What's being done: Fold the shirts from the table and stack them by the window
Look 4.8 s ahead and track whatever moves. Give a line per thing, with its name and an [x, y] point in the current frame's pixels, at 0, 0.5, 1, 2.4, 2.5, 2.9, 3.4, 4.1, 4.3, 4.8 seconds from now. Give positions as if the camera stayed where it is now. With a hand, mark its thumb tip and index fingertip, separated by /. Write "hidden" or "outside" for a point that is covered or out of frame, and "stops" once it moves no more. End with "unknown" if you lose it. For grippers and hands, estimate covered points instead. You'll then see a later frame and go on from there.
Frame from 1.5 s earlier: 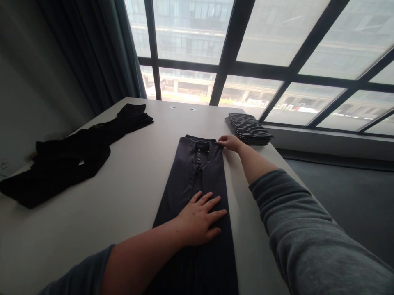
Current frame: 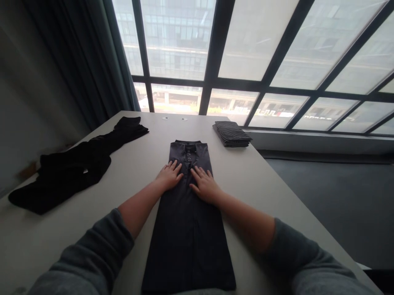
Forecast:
dark gray buttoned shirt: [189, 197] [189, 197] [190, 193] [195, 202] [196, 201] [193, 188] [193, 185] [192, 185] [192, 189] [195, 208]
left hand: [182, 172]/[180, 163] [174, 245]/[186, 221] [145, 273]/[159, 265] [162, 283]/[170, 280] [166, 257]/[171, 251] [171, 194]/[171, 192] [169, 193]/[170, 190] [186, 219]/[193, 201] [187, 223]/[193, 204] [185, 211]/[189, 194]
right hand: [190, 184]/[191, 169] outside/[197, 256] [236, 276]/[216, 267] [242, 269]/[235, 264] [240, 247]/[233, 241] [219, 196]/[215, 193] [219, 196]/[215, 189] [201, 221]/[194, 201] [201, 227]/[194, 205] [208, 221]/[199, 204]

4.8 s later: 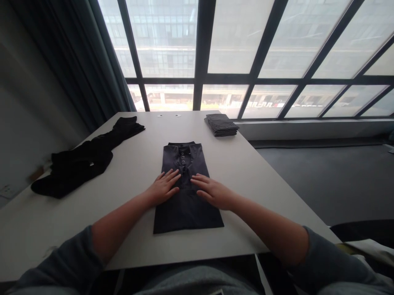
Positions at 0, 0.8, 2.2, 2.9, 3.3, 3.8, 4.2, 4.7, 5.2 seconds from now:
dark gray buttoned shirt: [186, 185] [186, 190] [187, 192] [186, 193] [186, 193] [186, 193] [186, 193] [185, 192] [187, 203]
left hand: [178, 189]/[182, 177] [171, 149]/[169, 141] [166, 169]/[172, 167] [182, 165]/[183, 158] [177, 166]/[177, 160] [168, 167]/[168, 157] [163, 233]/[166, 222] [154, 218]/[168, 215] [154, 229]/[163, 230]
right hand: [196, 193]/[189, 181] [197, 147]/[194, 145] [206, 167]/[198, 164] [191, 163]/[190, 156] [190, 167]/[197, 157] [201, 166]/[203, 157] [211, 222]/[204, 207] [222, 216]/[203, 210] [222, 223]/[212, 221]

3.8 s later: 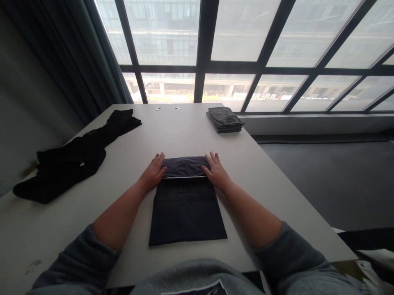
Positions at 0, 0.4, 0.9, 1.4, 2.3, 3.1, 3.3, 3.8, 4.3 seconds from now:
dark gray buttoned shirt: [187, 199] [187, 199] [185, 198] [187, 212] [188, 185] stops
left hand: [166, 169]/[167, 157] [160, 245]/[164, 233] [151, 227]/[165, 224] [149, 242]/[159, 245] [162, 170]/[162, 170] [189, 180]/[189, 169] [198, 201]/[198, 184] [189, 181]/[187, 169] [177, 172]/[174, 165]
right hand: [202, 168]/[204, 157] [213, 233]/[205, 216] [224, 225]/[205, 218] [226, 235]/[215, 233] [208, 172]/[208, 171] [194, 181]/[195, 168] [201, 177]/[196, 167] [200, 173]/[204, 161] [200, 173]/[203, 162]

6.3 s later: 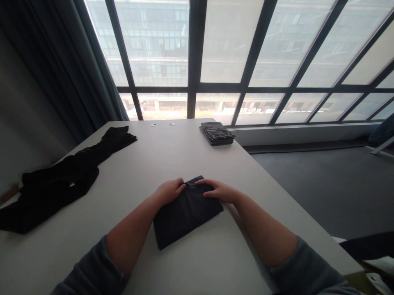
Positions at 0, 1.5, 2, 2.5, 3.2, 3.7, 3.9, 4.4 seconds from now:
dark gray buttoned shirt: [187, 212] hidden hidden [217, 131] stops
black garment with white label: [97, 154] [97, 154] [97, 154] [97, 154] [97, 154] [87, 161] [85, 160] [140, 176]
left hand: [185, 185]/[183, 187] [167, 174]/[165, 178] [167, 175]/[165, 179] [166, 174]/[164, 177] [65, 181]/[65, 176] [67, 181]/[62, 183] [64, 178]/[61, 176] [160, 210]/[165, 206]

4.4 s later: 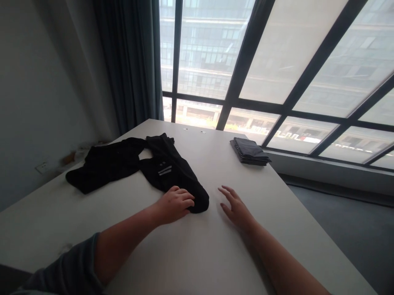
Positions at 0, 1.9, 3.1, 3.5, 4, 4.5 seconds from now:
black garment with white label: [172, 172] [219, 186] [212, 188] [203, 190] [197, 203] [198, 205]
left hand: [188, 209]/[193, 207] [162, 164]/[162, 157] [167, 152]/[167, 149] [192, 181]/[188, 171] [212, 210]/[210, 199] [202, 200]/[204, 196]
right hand: [223, 203]/[218, 189] [252, 197]/[254, 185] [233, 207]/[233, 191] [233, 211]/[228, 197] [227, 212]/[222, 214] [233, 208]/[228, 212]

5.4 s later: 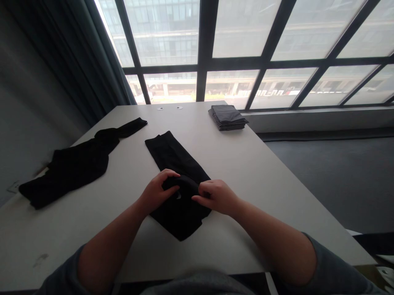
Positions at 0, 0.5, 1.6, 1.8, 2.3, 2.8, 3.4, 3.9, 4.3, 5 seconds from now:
left hand: [178, 186]/[178, 176] [170, 180]/[175, 177] [178, 182]/[177, 174] [178, 184]/[179, 174] [182, 197]/[184, 192] [181, 196]/[183, 200] [180, 198]/[183, 198] [182, 198]/[183, 193] [173, 181]/[175, 183] [179, 186]/[175, 188]
right hand: [193, 198]/[205, 198] [196, 186]/[207, 191] [206, 167]/[212, 176] [207, 166]/[213, 175] [207, 169]/[208, 167] [195, 199]/[188, 183] [197, 197]/[197, 197] [208, 186]/[207, 186] [199, 198]/[203, 193] [195, 192]/[195, 187]

